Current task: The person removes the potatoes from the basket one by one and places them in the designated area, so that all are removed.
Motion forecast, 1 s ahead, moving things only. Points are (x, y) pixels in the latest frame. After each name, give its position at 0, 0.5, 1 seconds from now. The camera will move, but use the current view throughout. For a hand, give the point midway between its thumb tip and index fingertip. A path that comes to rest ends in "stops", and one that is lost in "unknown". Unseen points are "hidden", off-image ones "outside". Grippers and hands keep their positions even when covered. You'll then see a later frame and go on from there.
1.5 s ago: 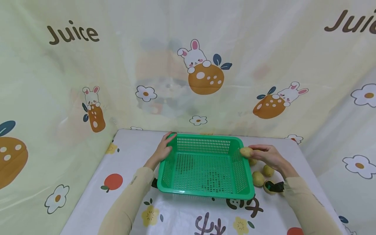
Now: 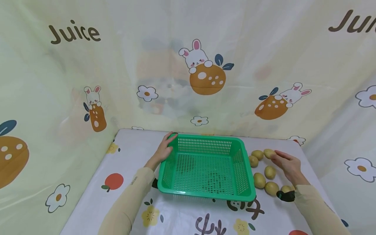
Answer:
small yellow potato: (270, 153) (273, 159) (273, 162)
right hand: (276, 152) (279, 158) (279, 160)

